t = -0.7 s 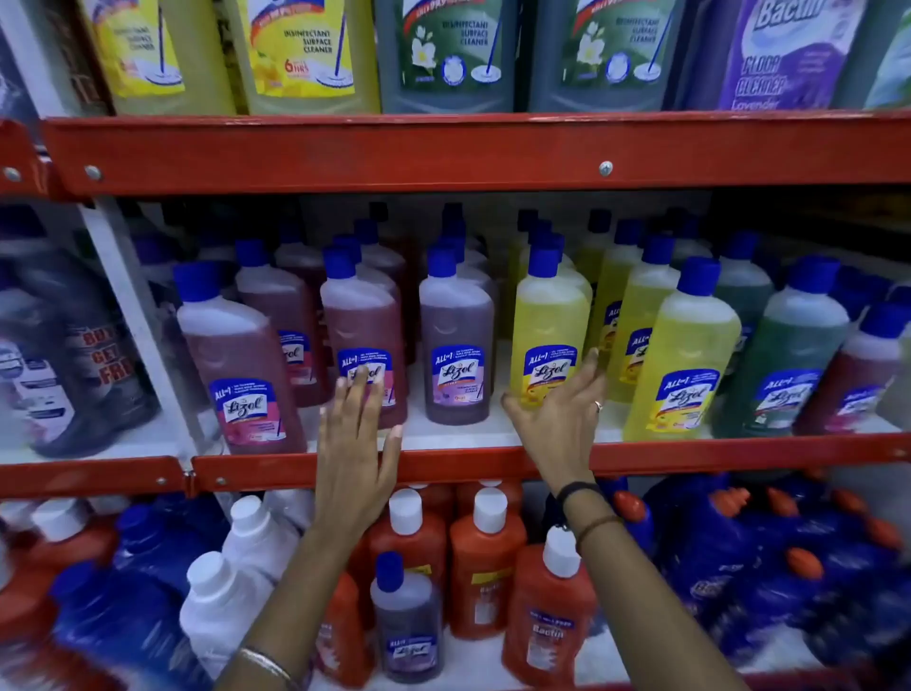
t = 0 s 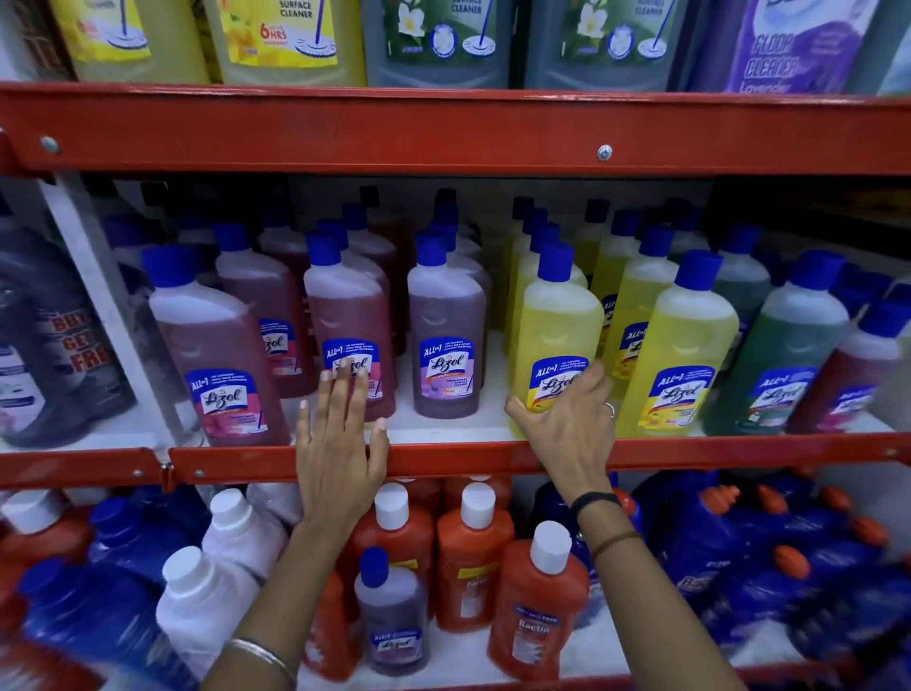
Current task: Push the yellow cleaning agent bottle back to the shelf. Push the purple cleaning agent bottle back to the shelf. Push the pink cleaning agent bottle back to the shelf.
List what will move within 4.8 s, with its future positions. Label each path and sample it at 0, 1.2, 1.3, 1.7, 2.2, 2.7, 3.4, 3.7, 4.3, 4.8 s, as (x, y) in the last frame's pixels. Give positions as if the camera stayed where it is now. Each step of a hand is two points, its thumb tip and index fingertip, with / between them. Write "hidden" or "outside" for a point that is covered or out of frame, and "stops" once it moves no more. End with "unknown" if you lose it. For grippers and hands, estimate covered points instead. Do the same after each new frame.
purple Lizol bottle with blue cap: (446, 333) (449, 326) (451, 327) (456, 345) (451, 352) stops
pink Lizol bottle with blue cap: (350, 333) (350, 333) (350, 333) (350, 333) (350, 333) (353, 330) (348, 340) (348, 346) (335, 354) (335, 355)
left hand: (377, 424)/(361, 371) (364, 451)/(353, 402) (366, 453)/(353, 401) (367, 455)/(352, 402) (333, 481)/(315, 422) (312, 497)/(291, 437) (313, 498)/(290, 436) (313, 499)/(288, 436) (318, 465)/(287, 398) (323, 461)/(301, 388)
right hand: (510, 397)/(592, 368) (405, 372)/(494, 334) (405, 374)/(490, 337) (411, 398)/(494, 361) (395, 412)/(472, 382) (309, 370)/(404, 323) (299, 394)/(397, 346) (301, 403)/(394, 348) (360, 401)/(381, 379) (387, 403)/(376, 386)

